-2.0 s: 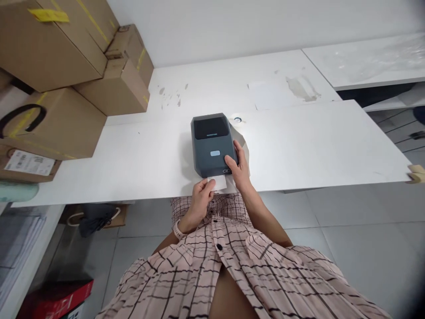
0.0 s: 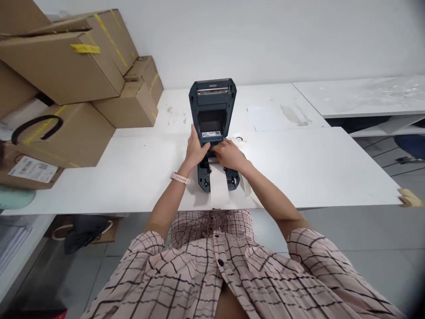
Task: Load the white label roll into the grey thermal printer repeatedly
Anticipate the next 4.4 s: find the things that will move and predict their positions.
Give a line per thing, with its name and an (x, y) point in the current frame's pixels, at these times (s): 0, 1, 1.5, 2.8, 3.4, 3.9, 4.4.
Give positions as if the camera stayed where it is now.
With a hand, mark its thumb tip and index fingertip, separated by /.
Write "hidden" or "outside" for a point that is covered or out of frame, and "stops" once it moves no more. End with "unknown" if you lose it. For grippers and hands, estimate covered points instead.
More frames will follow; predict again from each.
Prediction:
small white label roll: (214, 159) (287, 181) (255, 153) hidden (255, 154) stops
large white label roll: (239, 141) (239, 141) (239, 141) (213, 156) stops
left hand: (211, 141)/(193, 123) (204, 163)/(201, 145) unknown
right hand: (217, 152)/(212, 151) (284, 186)/(277, 177) (255, 160)/(253, 149) (213, 166)/(209, 153) (214, 189)/(209, 174) (211, 198)/(208, 178) (240, 78)/(231, 70)

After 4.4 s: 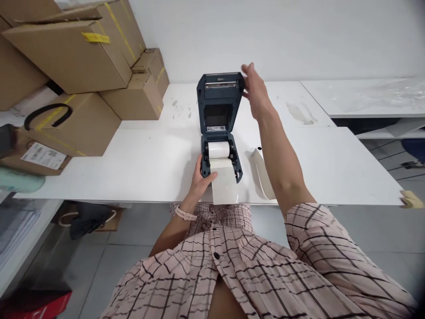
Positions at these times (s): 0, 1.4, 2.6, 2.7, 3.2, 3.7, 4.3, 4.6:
grey thermal printer with hinged lid: (219, 131) (221, 155) (221, 154) (221, 154) (221, 154) (222, 133) stops
left hand: (217, 171)/(201, 153) (210, 176)/(200, 166) (199, 179)/(200, 180) (204, 176)/(199, 167) (210, 176)/(200, 161) (205, 135)/(197, 120) (207, 156)/(205, 149) (205, 157)/(205, 148)
right hand: (248, 72)/(238, 65) (236, 167)/(241, 153) (217, 171)/(216, 159) (216, 170)/(214, 161) (240, 177)/(242, 162) (247, 124)/(253, 103) (216, 149)/(208, 133) (215, 159)/(202, 136)

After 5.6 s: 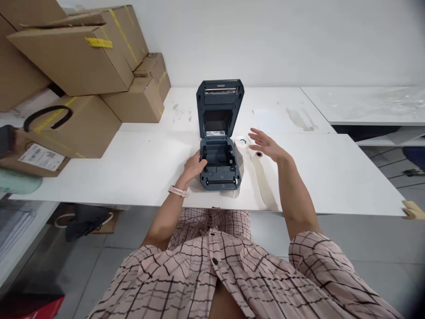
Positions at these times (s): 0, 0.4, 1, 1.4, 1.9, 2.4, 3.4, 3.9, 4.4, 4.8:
grey thermal printer with hinged lid: (218, 137) (218, 138) (220, 136) (220, 136) (218, 136) (219, 137) (220, 160) stops
small white label roll: (258, 154) (260, 154) (215, 160) stops
left hand: (204, 162)/(207, 152) (204, 162)/(207, 152) (205, 161)/(207, 152) (208, 161)/(206, 148) (211, 157)/(207, 146) (221, 183)/(198, 162) (213, 171)/(205, 157) (213, 191)/(211, 203) (224, 198)/(214, 208) (200, 180)/(199, 172)
right hand: (250, 150)/(250, 132) (255, 159)/(252, 155) (215, 163)/(209, 155) (219, 199)/(215, 178) (225, 194)/(214, 181) (250, 121)/(247, 99) (232, 177)/(226, 162) (233, 177)/(226, 163) (229, 179)/(222, 171) (217, 177)/(217, 173)

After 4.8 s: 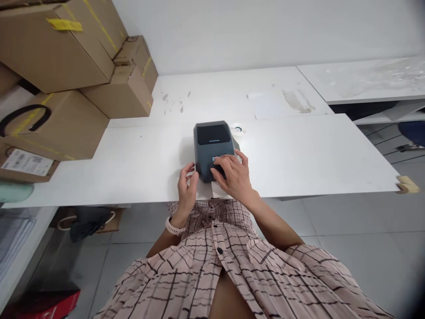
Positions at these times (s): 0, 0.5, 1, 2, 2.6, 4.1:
grey thermal printer with hinged lid: (214, 152) (216, 143) (212, 128) stops
small white label roll: (214, 151) (214, 151) (214, 151) (264, 156) (256, 151) (256, 151)
large white label roll: (237, 131) (237, 131) (237, 131) (237, 131) (237, 131) (211, 149)
left hand: (196, 173)/(194, 165) (193, 145)/(182, 125) (208, 153)/(195, 133) (202, 153)/(195, 134) (201, 154)/(195, 134) (203, 155)/(192, 136)
right hand: (213, 169)/(213, 165) (248, 134)/(251, 105) (212, 108)/(211, 90) (264, 160)/(254, 151) (262, 152)/(263, 135) (208, 158)/(204, 143)

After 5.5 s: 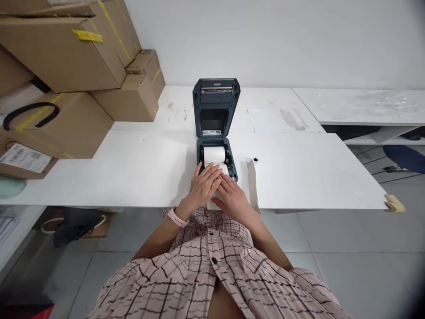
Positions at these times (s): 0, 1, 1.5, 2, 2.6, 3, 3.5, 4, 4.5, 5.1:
grey thermal printer with hinged lid: (215, 136) (217, 145) (216, 159) (215, 159) (217, 159) (216, 158) (216, 160) (216, 160) (217, 160) (215, 137)
left hand: (219, 179)/(224, 170) (221, 200)/(226, 194) (209, 171)/(199, 156) (208, 187)/(197, 175) (214, 197)/(206, 211) (202, 181)/(197, 168) (201, 181)/(195, 164) (200, 180)/(195, 164) (197, 181)/(194, 167) (204, 146)/(197, 130)
right hand: (213, 197)/(207, 181) (247, 124)/(231, 117) (231, 170)/(240, 155) (232, 171)/(235, 157) (229, 175)/(231, 160) (217, 173)/(217, 163) (238, 176)/(237, 162) (241, 179)/(240, 165) (238, 181)/(239, 167) (235, 113)/(241, 91)

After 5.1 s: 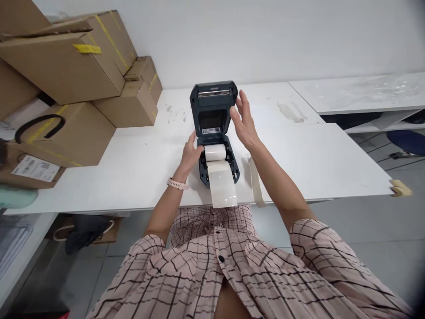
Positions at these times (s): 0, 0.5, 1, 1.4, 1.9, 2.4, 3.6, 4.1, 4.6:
small white label roll: (256, 155) (256, 155) (256, 155) (256, 155) (256, 155) (212, 150) (215, 157) stops
large white label roll: (215, 153) (214, 153) (242, 135) (243, 134) (241, 138) stops
left hand: (205, 145)/(197, 130) (204, 159)/(203, 154) (202, 159)/(203, 153) (202, 160)/(203, 153) (201, 160)/(202, 153) (202, 159)/(204, 152) (207, 156)/(205, 148) (216, 171)/(199, 157) (207, 173)/(195, 160)
right hand: (232, 109)/(236, 89) (214, 162)/(200, 142) (240, 152)/(228, 112) (240, 142)/(238, 119) (255, 163)/(252, 155) (216, 153)/(210, 148) (216, 181)/(207, 176) (235, 148)/(229, 137) (246, 108)/(226, 105)

